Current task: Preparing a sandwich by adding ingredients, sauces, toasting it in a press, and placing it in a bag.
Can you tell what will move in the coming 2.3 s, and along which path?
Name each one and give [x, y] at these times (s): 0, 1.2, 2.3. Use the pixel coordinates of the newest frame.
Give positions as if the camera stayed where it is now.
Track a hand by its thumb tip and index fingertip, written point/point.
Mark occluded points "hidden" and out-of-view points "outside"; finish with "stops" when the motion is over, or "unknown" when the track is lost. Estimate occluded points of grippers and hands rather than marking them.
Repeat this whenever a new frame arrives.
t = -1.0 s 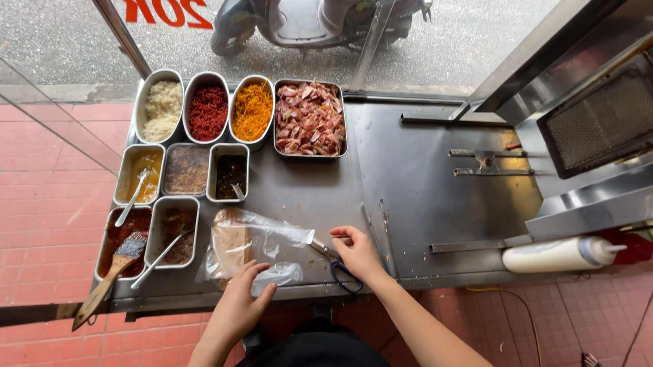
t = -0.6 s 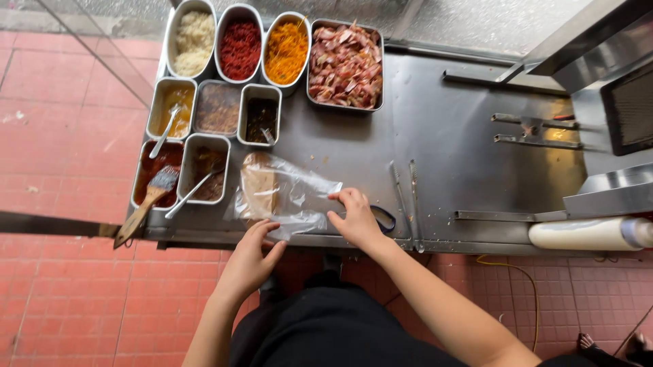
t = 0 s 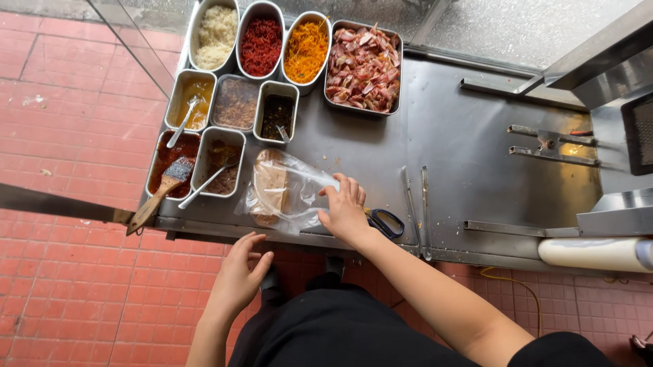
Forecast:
left hand: [270, 253]/[263, 234] [392, 311]/[400, 278] outside
right hand: [320, 213]/[324, 197] [502, 331]/[529, 325] outside

